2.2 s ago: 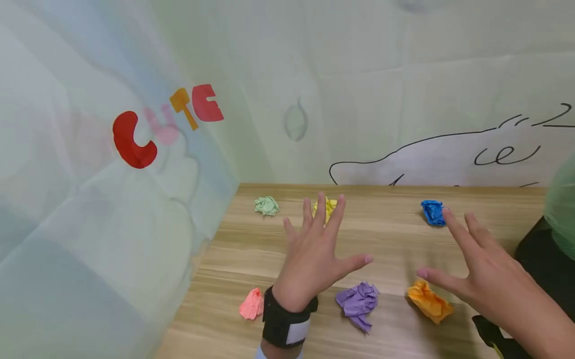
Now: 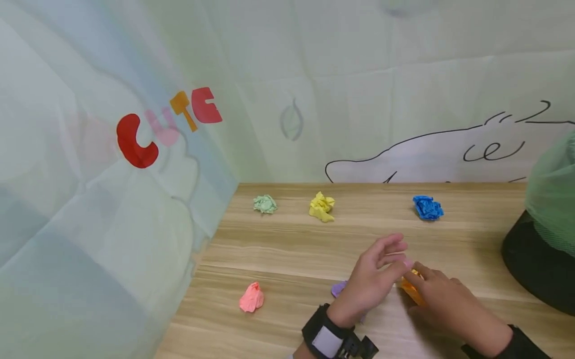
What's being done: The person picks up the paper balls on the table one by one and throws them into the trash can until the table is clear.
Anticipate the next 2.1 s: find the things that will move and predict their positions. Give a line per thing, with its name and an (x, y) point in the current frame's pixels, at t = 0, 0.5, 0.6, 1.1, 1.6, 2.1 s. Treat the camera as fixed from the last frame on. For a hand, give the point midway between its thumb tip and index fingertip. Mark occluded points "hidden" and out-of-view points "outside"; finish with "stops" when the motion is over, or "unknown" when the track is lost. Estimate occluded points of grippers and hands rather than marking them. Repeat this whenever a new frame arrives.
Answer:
orange paper ball: (411, 288) (418, 296) (422, 297) (454, 289) (484, 281) (523, 274)
left hand: (394, 246) (409, 252) (411, 252) (420, 250) (436, 247) (455, 241)
right hand: (392, 288) (400, 296) (404, 298) (429, 285) (455, 276) (476, 254)

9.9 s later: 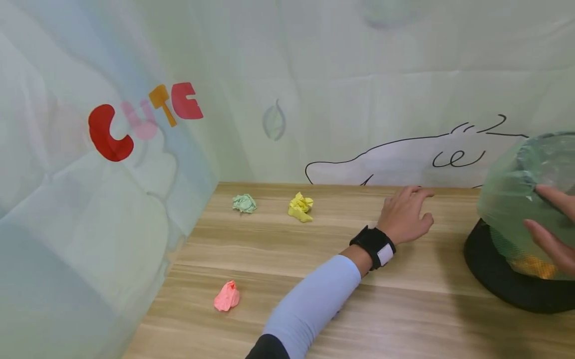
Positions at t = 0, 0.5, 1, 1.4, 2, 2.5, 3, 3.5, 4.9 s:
blue paper ball: (400, 209) (400, 209) (404, 205) (408, 217) (414, 216) (426, 211) (437, 202) (453, 195) (500, 173)
left hand: (418, 202) (403, 208) (398, 214) (390, 217) (396, 216) (410, 211) (424, 199) (439, 192) (481, 169)

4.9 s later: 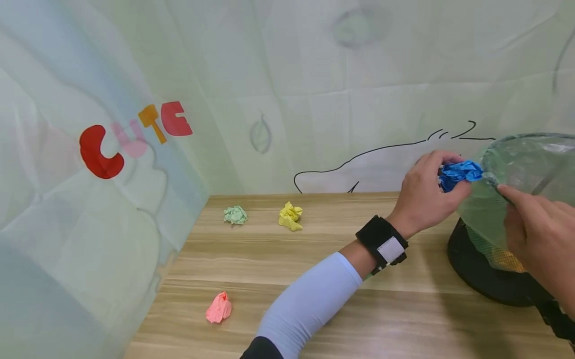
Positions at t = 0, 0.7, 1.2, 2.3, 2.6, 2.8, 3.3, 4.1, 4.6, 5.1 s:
blue paper ball: (459, 175) (484, 169) (502, 167) (482, 261) stops
left hand: (450, 171) (474, 167) (488, 166) (476, 169) (460, 171) (447, 173) (413, 174) (393, 172) (372, 172) (360, 174)

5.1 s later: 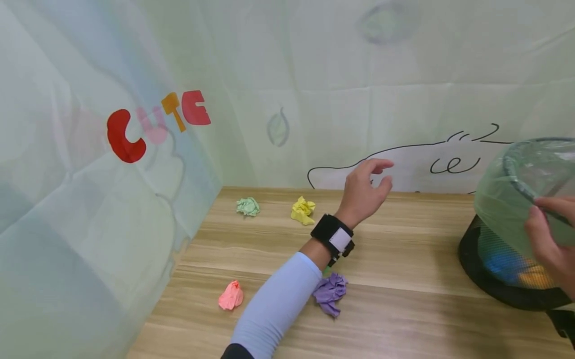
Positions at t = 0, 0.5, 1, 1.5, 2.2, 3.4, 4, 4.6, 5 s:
yellow paper ball: (303, 210) (303, 210) (303, 210) (303, 210) hidden (312, 213) (318, 212) (327, 205) (335, 201)
left hand: (378, 171) (360, 174) (341, 178) (325, 182) (313, 192) (302, 214) (310, 216) (322, 205) (329, 200)
right hand: (521, 201) (503, 208) (494, 215) (478, 225) (463, 233) (429, 252) (419, 261) stops

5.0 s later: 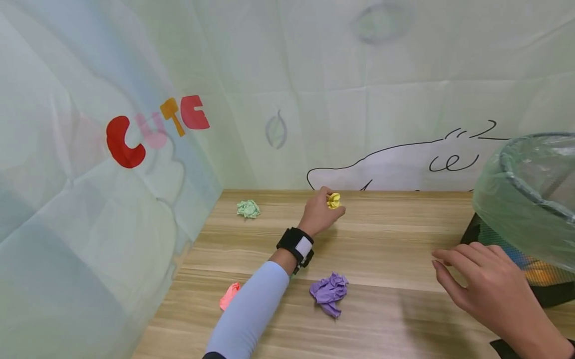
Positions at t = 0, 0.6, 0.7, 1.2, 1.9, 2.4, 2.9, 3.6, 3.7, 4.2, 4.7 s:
yellow paper ball: (333, 201) (348, 198) (351, 198) (363, 198) (374, 206) (382, 211) (392, 216) (418, 232) (426, 238) (446, 254) (458, 253)
left hand: (328, 201) (346, 198) (349, 198) (361, 198) (373, 198) (383, 202) (394, 205) (419, 219) (424, 222) (435, 225) (444, 217)
right hand: (421, 260) (423, 260) (424, 259) (424, 260) (426, 257) (424, 258) (423, 255) (425, 245) (426, 245) (426, 245) (438, 244)

